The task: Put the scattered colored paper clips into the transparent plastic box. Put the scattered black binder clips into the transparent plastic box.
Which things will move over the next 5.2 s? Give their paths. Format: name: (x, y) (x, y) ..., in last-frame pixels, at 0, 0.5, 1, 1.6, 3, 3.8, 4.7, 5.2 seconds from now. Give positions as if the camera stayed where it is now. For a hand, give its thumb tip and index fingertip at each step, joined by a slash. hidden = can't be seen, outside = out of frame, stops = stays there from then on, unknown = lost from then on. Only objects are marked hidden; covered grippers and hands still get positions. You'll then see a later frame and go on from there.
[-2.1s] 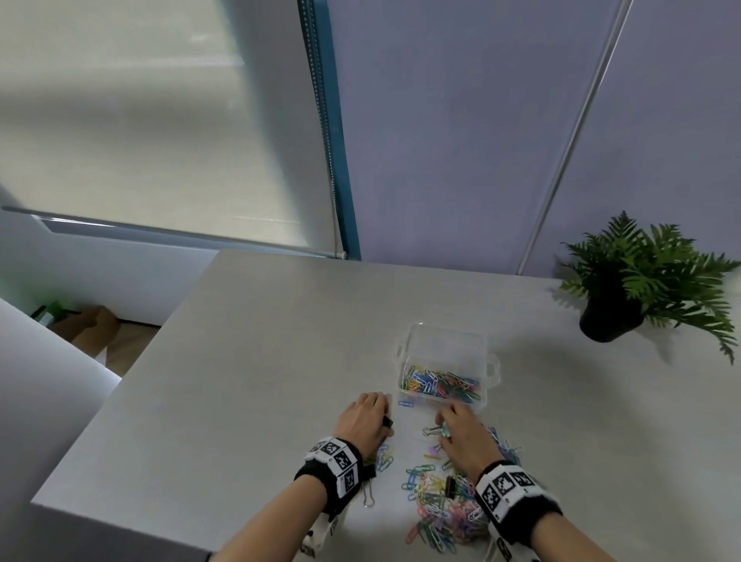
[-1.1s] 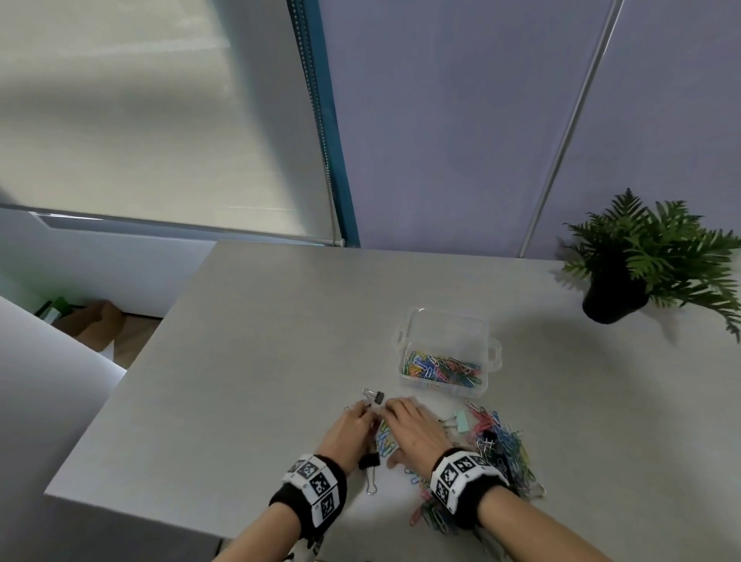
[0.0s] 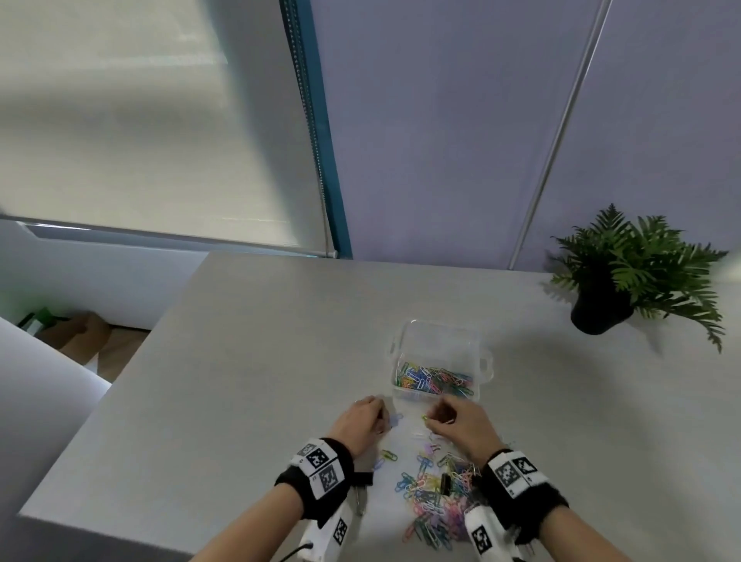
bunch of colored paper clips: (435, 501) (435, 501) (429, 503) (460, 508) (460, 505) (468, 497) (458, 480) (459, 477)
left hand: (379, 416)/(386, 418) (421, 370)/(430, 362) (392, 481)/(396, 435) (401, 469)/(410, 450) (422, 359)/(423, 373) (430, 488)/(445, 480) (426, 530)/(447, 520) (436, 517)/(442, 521)
right hand: (427, 425)/(432, 421) (457, 382)/(451, 376) (426, 509)/(413, 465) (427, 456)/(426, 453) (470, 364)/(465, 367) (477, 450)/(465, 437) (474, 478)/(476, 474) (481, 441)/(478, 437)

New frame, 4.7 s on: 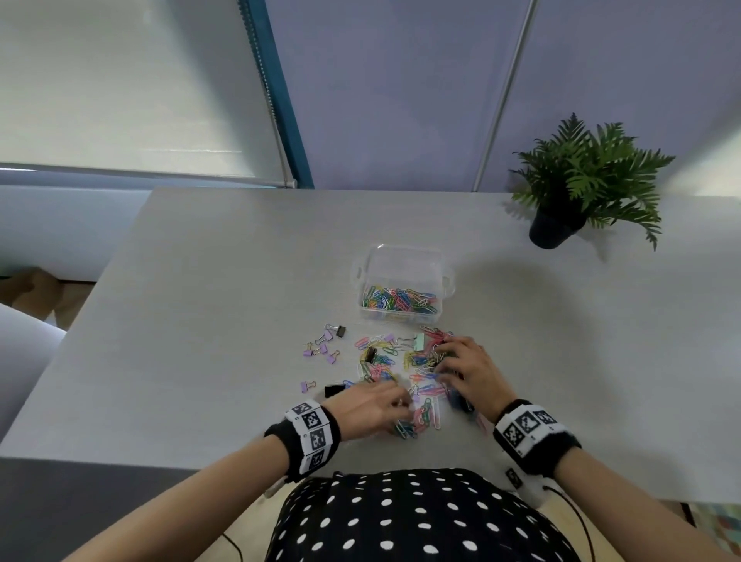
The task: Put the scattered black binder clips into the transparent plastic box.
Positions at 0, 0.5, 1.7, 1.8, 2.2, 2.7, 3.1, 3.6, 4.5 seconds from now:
bunch of colored paper clips: (421, 382) (422, 378) (391, 382) (379, 367) (380, 363) (382, 360) (439, 339) stops
left hand: (394, 425)/(412, 415) (403, 414)/(408, 416) (366, 368)/(367, 355) (370, 380)/(371, 361) (374, 369)/(374, 368) (372, 372)/(375, 367) (373, 299)/(374, 294) (358, 286)/(373, 287) (357, 355)/(365, 342)
right hand: (436, 380)/(437, 376) (442, 347)/(439, 343) (396, 354)/(393, 353) (385, 376)/(388, 359) (392, 374)/(386, 363) (397, 362)/(394, 350) (433, 290)/(432, 287) (418, 278)/(411, 281) (386, 369)/(385, 352)

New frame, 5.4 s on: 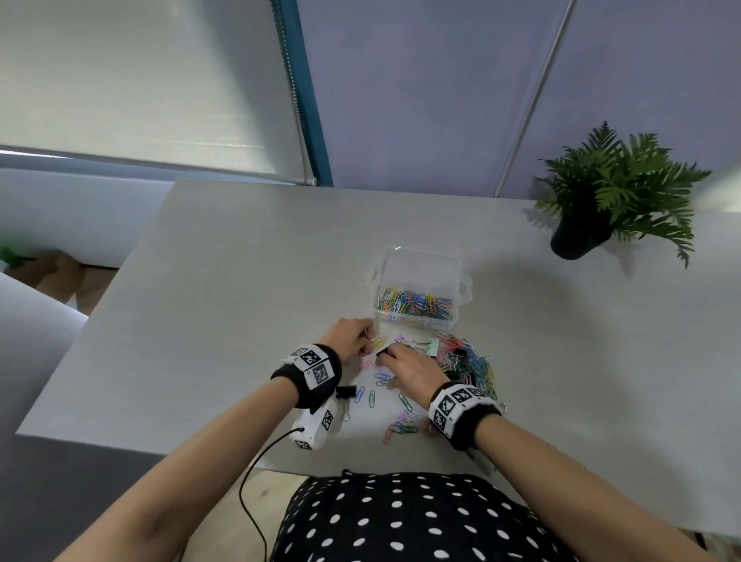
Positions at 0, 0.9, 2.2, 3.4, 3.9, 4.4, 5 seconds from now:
left hand: (359, 340)/(370, 341) (385, 287)/(393, 288) (356, 369)/(358, 366) (375, 358)/(371, 343) (376, 361)/(376, 346) (385, 369)/(381, 339) (387, 371)/(385, 356)
right hand: (392, 382)/(380, 360) (402, 352)/(401, 352) (412, 385)/(404, 366) (423, 350)/(426, 346) (413, 303)/(414, 301) (412, 353)/(398, 341) (409, 358)/(404, 353)

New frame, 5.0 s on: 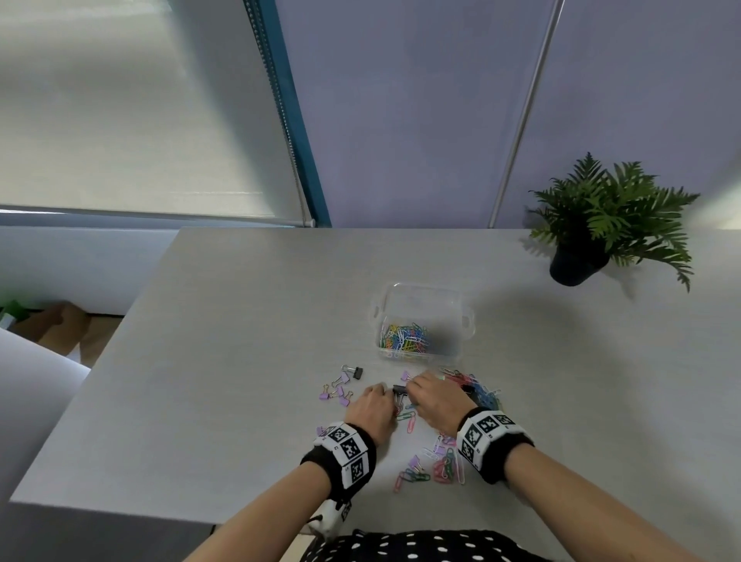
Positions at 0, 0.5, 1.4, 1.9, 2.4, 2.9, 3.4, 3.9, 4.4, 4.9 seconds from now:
left hand: (394, 412)/(390, 396) (394, 355)/(391, 359) (392, 481)/(389, 424) (402, 468)/(398, 443) (400, 451)/(401, 442) (380, 417)/(386, 415) (382, 330)/(391, 330) (352, 404)/(362, 408) (360, 438)/(363, 431) (382, 420)/(383, 419)
right hand: (416, 398)/(410, 392) (432, 345)/(433, 340) (405, 435)/(403, 399) (415, 422)/(415, 416) (423, 400)/(419, 402) (427, 419)/(415, 414) (430, 331)/(430, 329) (417, 422)/(419, 417) (438, 477)/(434, 449) (432, 424)/(431, 421)

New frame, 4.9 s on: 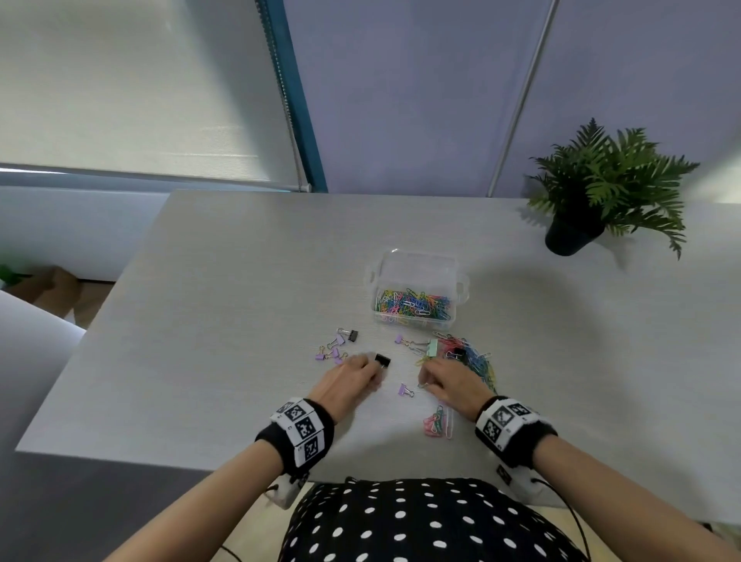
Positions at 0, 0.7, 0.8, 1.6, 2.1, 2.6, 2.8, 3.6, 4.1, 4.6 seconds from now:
bunch of colored paper clips: (468, 362) (468, 362) (468, 362) (468, 362) (468, 362) (423, 392) (421, 376) stops
left hand: (376, 379)/(377, 378) (426, 404)/(442, 405) (421, 395)/(433, 395) (380, 301)/(398, 293) (407, 363)/(436, 345) (386, 398)/(401, 363) (377, 401)/(391, 371) (387, 378)/(392, 363) (405, 414)/(407, 416) (385, 342)/(391, 339)
right hand: (424, 384)/(423, 380) (442, 314)/(442, 307) (438, 310)/(437, 303) (442, 318)/(431, 315) (457, 339)/(464, 317) (421, 399)/(410, 363) (470, 394)/(471, 353) (457, 380)/(455, 375) (443, 379)/(436, 360) (439, 354)/(434, 347)

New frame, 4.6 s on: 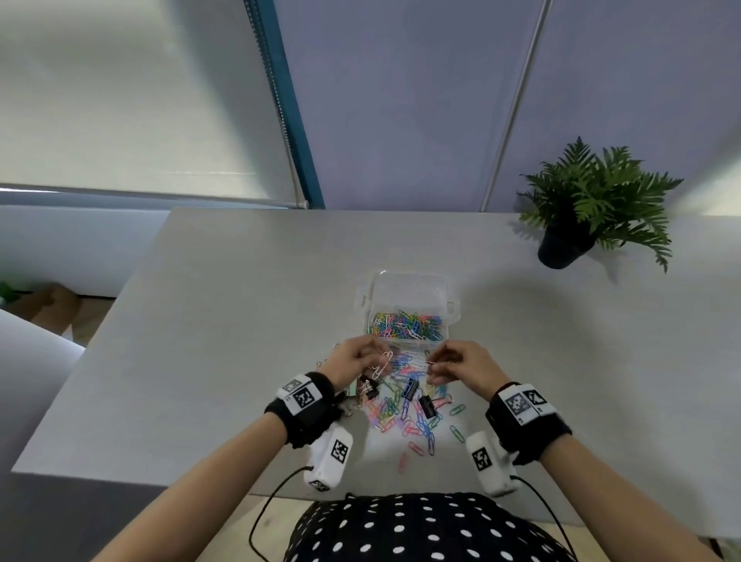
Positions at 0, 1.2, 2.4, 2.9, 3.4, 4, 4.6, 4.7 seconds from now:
left hand: (382, 357)/(387, 354) (388, 421)/(402, 415) (397, 451)/(413, 447) (415, 419)/(422, 406) (403, 404)/(412, 401) (387, 388)/(392, 389) (382, 303)/(386, 304) (384, 310)/(388, 310)
right hand: (435, 369)/(430, 362) (477, 429)/(481, 413) (462, 430)/(465, 425) (454, 435)/(454, 426) (474, 407)/(468, 394) (465, 410)/(468, 405) (429, 315)/(429, 315) (423, 318)/(421, 320)

